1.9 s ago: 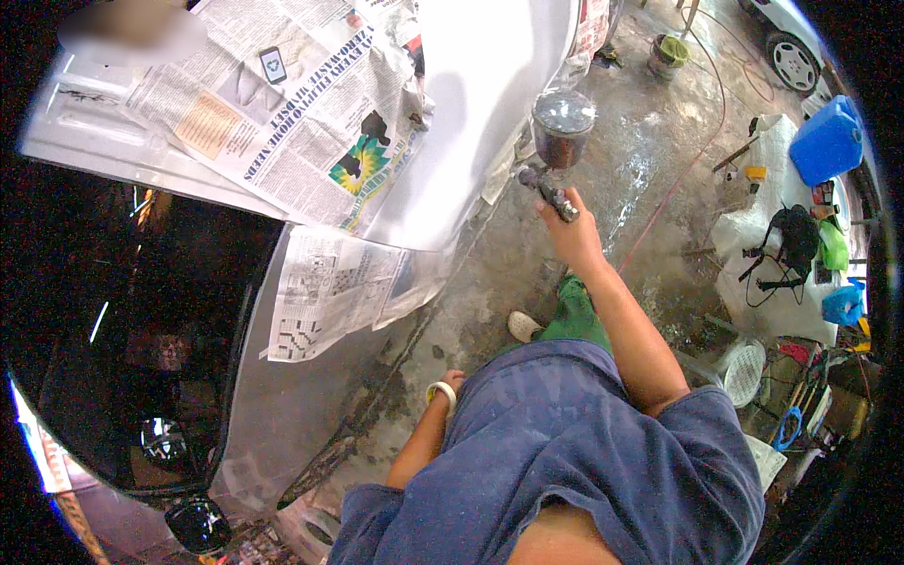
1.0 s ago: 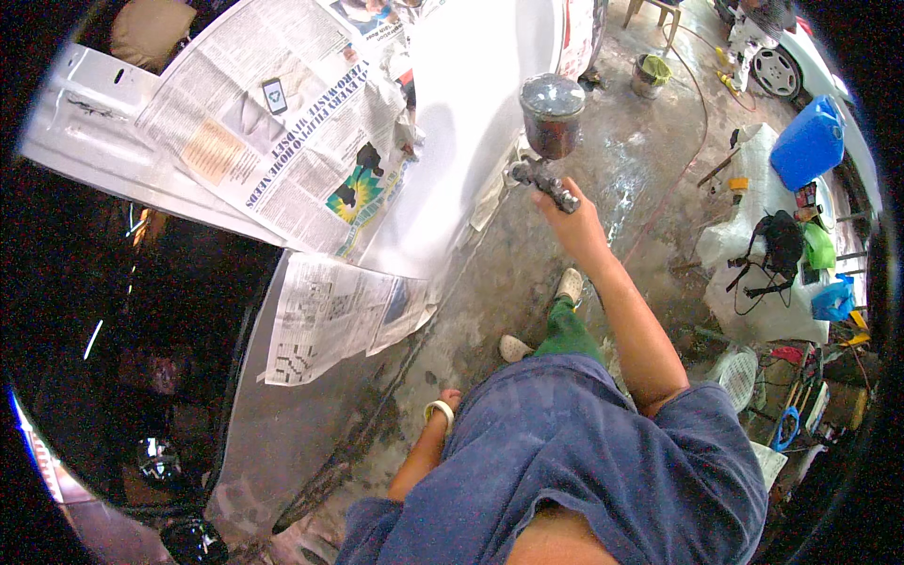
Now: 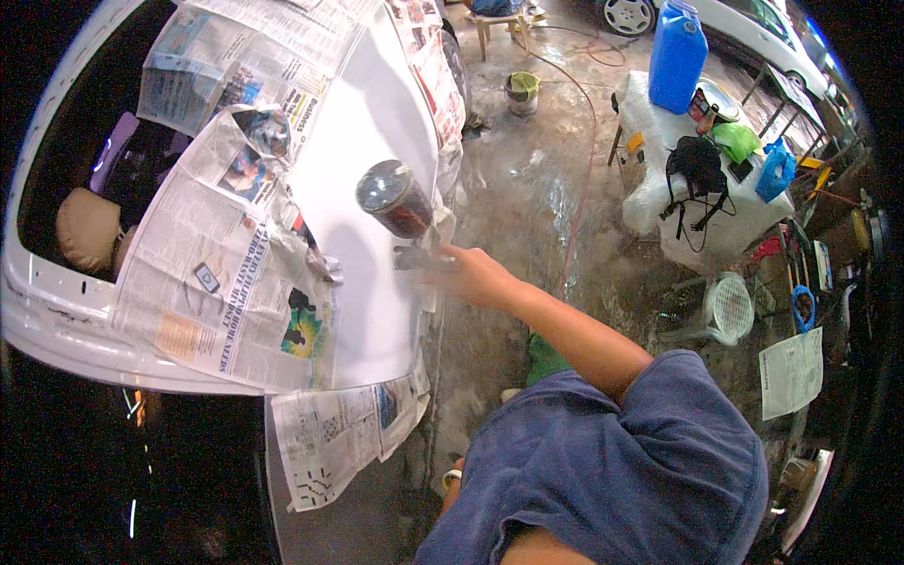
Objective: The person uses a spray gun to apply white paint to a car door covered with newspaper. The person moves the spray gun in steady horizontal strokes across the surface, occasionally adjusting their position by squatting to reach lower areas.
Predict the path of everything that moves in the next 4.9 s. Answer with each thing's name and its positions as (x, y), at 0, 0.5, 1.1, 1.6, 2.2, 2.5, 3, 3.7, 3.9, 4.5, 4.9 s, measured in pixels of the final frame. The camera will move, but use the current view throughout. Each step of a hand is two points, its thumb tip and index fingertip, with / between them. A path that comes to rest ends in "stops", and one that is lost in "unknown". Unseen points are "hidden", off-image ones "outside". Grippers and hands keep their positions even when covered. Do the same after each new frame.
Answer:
spray gun with paint cup: (410, 229) (484, 142) (430, 43) (432, 26) (439, 27) (448, 56) (458, 79) (519, 76) (588, 115) (788, 291) (767, 328)
left hand: (470, 449)/(472, 447) (468, 417)/(471, 415) (484, 356)/(484, 355) (502, 350)/(506, 352) (501, 341)/(501, 341) (504, 345)/(504, 347) (502, 346)/(504, 348) (479, 341)/(482, 340) (459, 331)/(461, 328) (499, 338)/(503, 331) (506, 360)/(507, 360)
right hand: (426, 282)/(436, 259) (492, 187)/(497, 171) (436, 69)/(443, 70) (437, 48)/(446, 54) (441, 49)/(447, 52) (454, 79)/(457, 81) (464, 99)/(469, 103) (541, 109)/(531, 92) (598, 151)/(595, 134) (772, 289)/(769, 292) (754, 325)/(753, 326)

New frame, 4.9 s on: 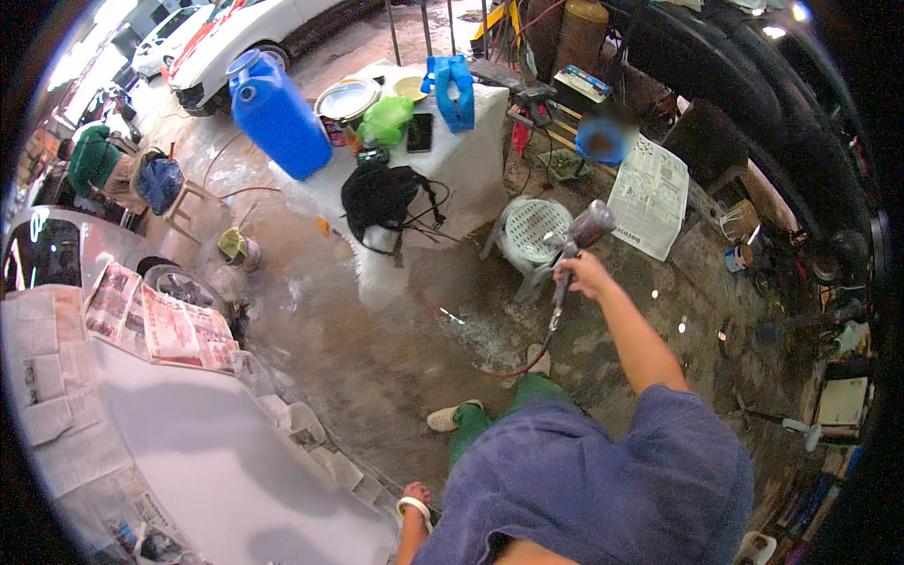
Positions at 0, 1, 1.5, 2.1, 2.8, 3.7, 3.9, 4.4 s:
spray gun with paint cup: (578, 243) (549, 220) (545, 214) (542, 214) (542, 214) (542, 214) hidden hidden
left hand: (424, 482)/(424, 480) (531, 498)/(530, 501) (532, 246)/(532, 236) (534, 236)/(530, 235) (458, 430)/(442, 427) (298, 371)/(307, 371) (142, 284)/(148, 269) (119, 179)/(128, 177)
right hand: (562, 260)/(562, 258) (545, 231)/(544, 232) (541, 223)/(542, 232) (542, 227)/(544, 233) (559, 363)/(569, 364) (330, 329)/(349, 326) (262, 268)/(274, 262) (215, 192)/(223, 190)

